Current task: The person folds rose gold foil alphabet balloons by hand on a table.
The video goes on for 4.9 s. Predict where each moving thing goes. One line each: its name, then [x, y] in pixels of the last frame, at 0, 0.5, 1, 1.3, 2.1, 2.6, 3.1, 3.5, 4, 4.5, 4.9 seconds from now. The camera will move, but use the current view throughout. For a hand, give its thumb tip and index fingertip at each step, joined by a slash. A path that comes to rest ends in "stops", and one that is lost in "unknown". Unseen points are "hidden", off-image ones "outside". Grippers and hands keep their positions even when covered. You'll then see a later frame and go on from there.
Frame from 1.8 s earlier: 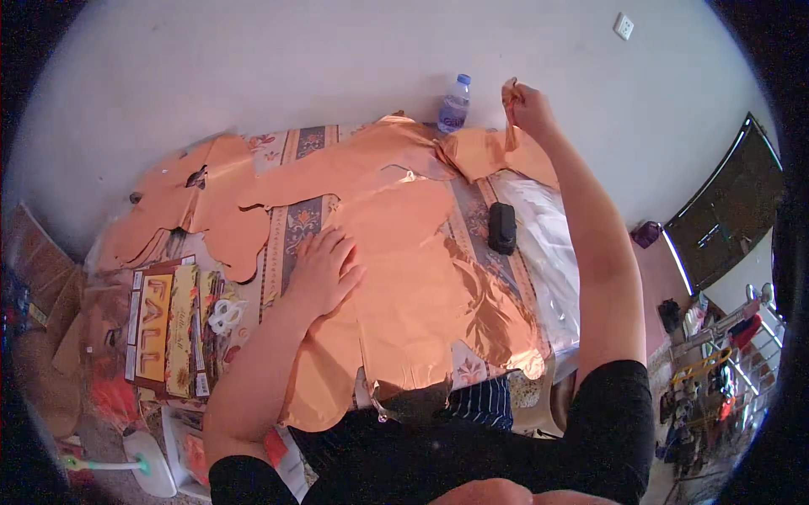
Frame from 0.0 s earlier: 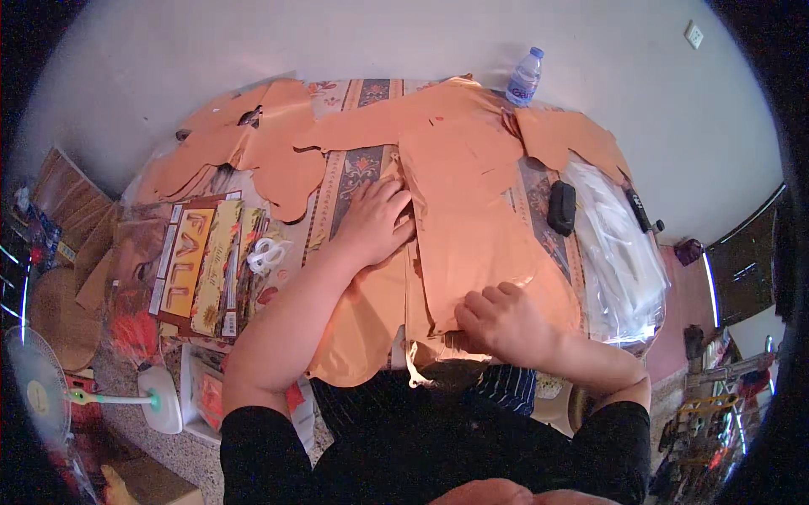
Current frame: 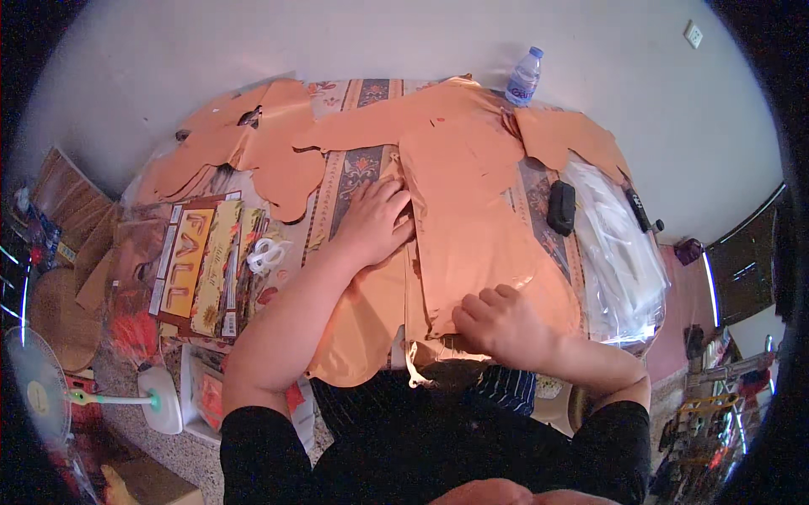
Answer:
left hand: [412, 220]/[406, 191] [410, 222]/[405, 192] [408, 222]/[404, 192] [409, 221]/[404, 192] [404, 206]/[401, 187] [407, 217]/[406, 193] [407, 219]/[404, 189] [408, 219]/[405, 183] [408, 216]/[403, 184] stops
right hand: [471, 331]/[470, 318] [459, 353]/[457, 341] [452, 370]/[446, 340] [438, 310]/[431, 270] unknown

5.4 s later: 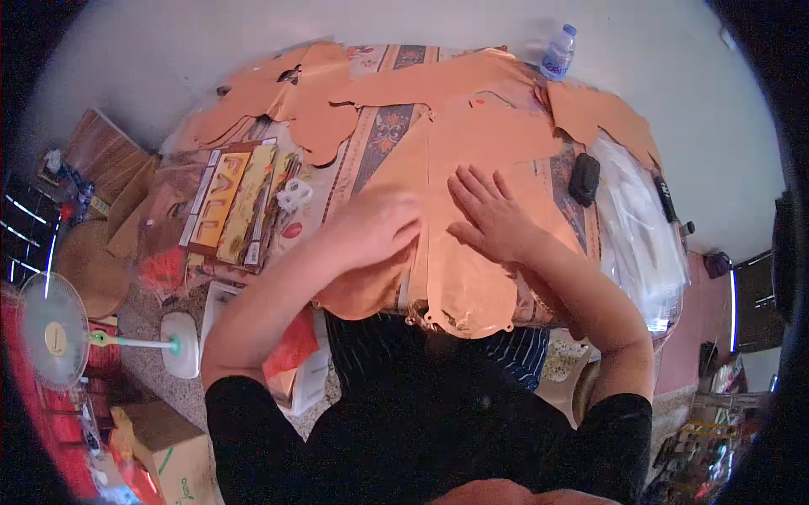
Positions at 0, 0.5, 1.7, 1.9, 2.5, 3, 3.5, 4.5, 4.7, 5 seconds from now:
left hand: [416, 231]/[414, 220] [406, 268]/[416, 249] [427, 192]/[425, 171] [428, 193]/[427, 170] [428, 196]/[426, 170] [429, 196]/[426, 169] [428, 195]/[426, 169] [429, 181]/[430, 158] stops
right hand: [454, 226]/[456, 177] [445, 226]/[453, 177] [438, 228]/[445, 178] unknown

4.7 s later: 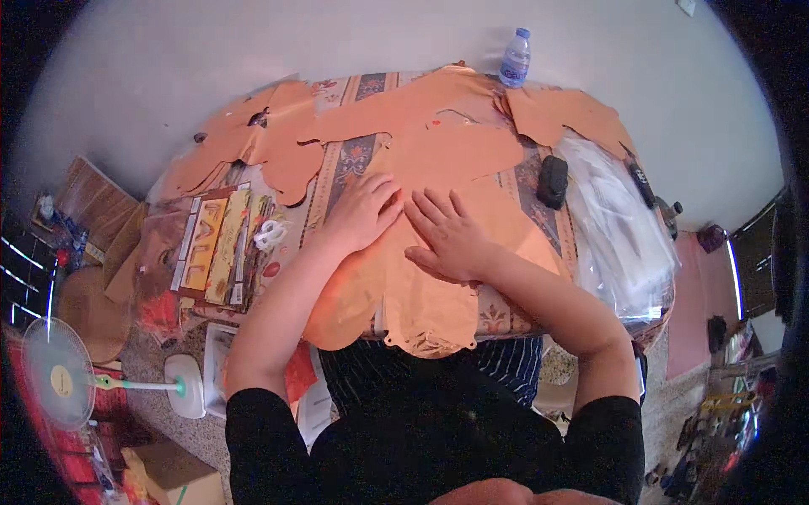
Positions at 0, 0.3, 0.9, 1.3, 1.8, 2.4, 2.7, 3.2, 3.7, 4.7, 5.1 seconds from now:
rose gold foil letter balloon: [436, 208] [436, 208] [436, 208] [436, 208] [436, 208] [436, 208] [447, 220] [442, 217] [426, 252] [449, 246] [443, 247]
rose gold foil letter A balloon: [377, 255] [377, 255] [377, 255] [377, 255] [377, 255] [443, 245] [444, 243] [423, 253] [444, 234] [440, 269] [421, 274]
left hand: [396, 207]/[395, 185] [397, 208]/[393, 188] [398, 199]/[395, 182] [451, 199]/[446, 184] [451, 203]/[451, 174] [452, 203]/[454, 174] [451, 202]/[454, 173] [435, 207]/[451, 174] [437, 202]/[442, 174] [430, 204]/[445, 174] [423, 193]/[443, 172]

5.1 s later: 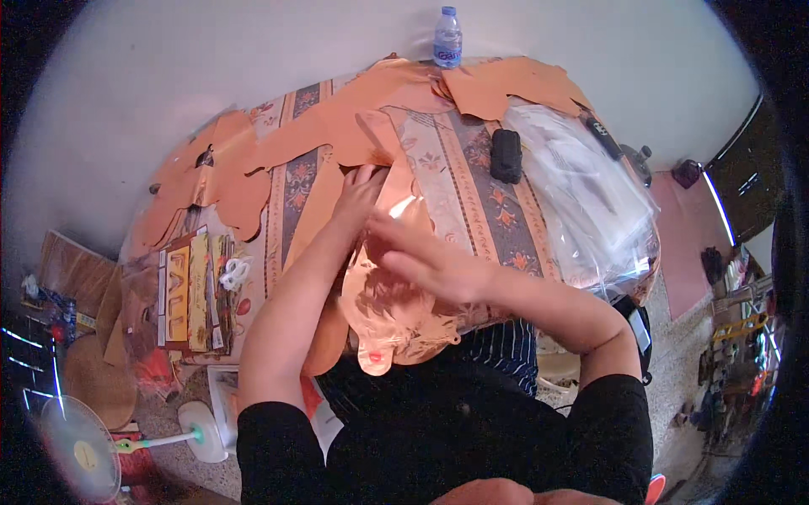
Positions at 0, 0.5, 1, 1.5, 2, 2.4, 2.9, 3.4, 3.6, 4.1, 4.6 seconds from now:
rose gold foil letter balloon: [404, 246] [400, 245] [401, 243] [398, 240] [390, 239] [388, 240] [393, 248] [397, 248] [398, 247] [391, 253] [391, 253]
rose gold foil letter A balloon: [389, 278] [383, 266] [385, 269] [381, 262] [374, 261] [371, 257] [376, 275] [352, 257] [366, 257] [355, 270] [353, 267]
left hand: [376, 195]/[392, 170] [383, 192]/[393, 168] [382, 191]/[391, 169] [327, 142]/[327, 133] [387, 157]/[391, 141] [389, 146]/[385, 132] [385, 217]/[382, 187] [412, 328]/[397, 271] [424, 330]/[403, 274] [324, 332]/[289, 305] [310, 349]/[274, 340]
right hand: [391, 265]/[380, 214] [410, 260]/[407, 207] [392, 233]/[405, 178] [388, 237]/[399, 184] unknown

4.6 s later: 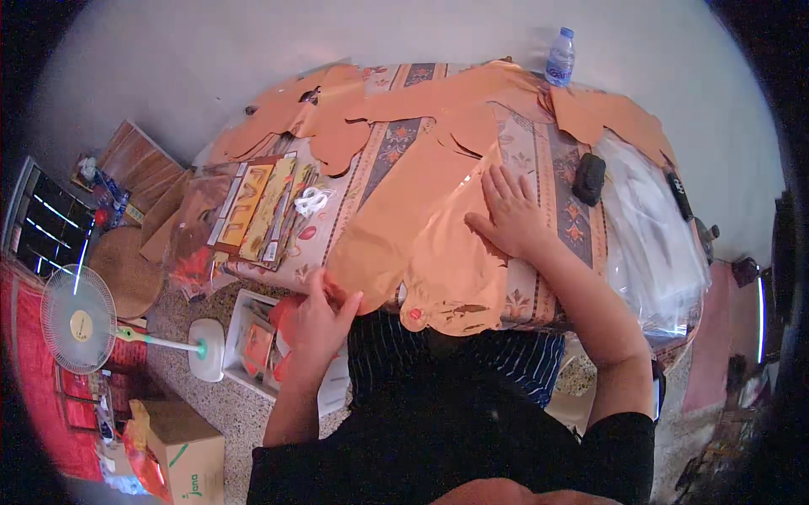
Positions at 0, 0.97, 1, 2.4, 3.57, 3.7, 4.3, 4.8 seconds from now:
rose gold foil letter A balloon: [423, 232] [460, 223] [460, 223] [459, 230] stops
left hand: [355, 293]/[324, 274] [477, 296]/[486, 272] [470, 285]/[474, 265] [442, 239]/[439, 187] [432, 191]/[428, 157] [435, 189]/[428, 155] [446, 195]/[439, 161] [447, 200]/[444, 164]

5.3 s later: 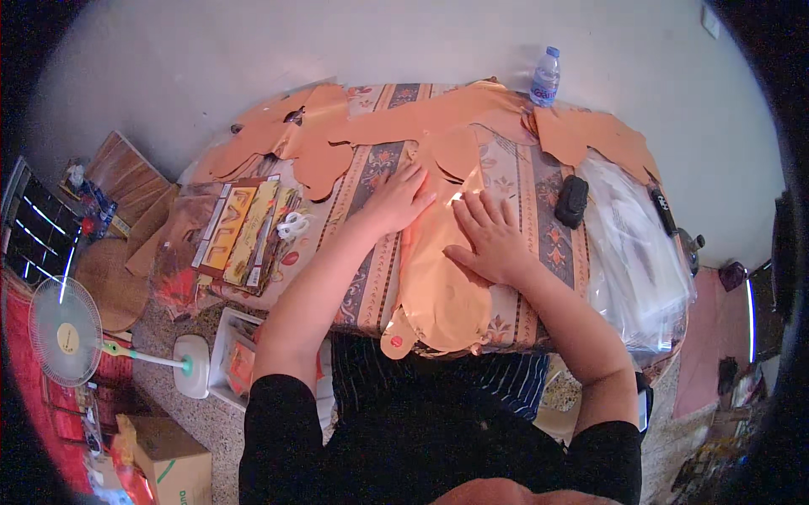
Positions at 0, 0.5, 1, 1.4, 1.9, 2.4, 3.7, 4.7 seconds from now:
left hand: [434, 195]/[422, 166] [435, 206]/[424, 173] [430, 263]/[428, 222] [426, 297]/[428, 252] [423, 332]/[426, 282] [415, 297]/[422, 271] [419, 223]/[400, 210] [410, 198]/[393, 205]

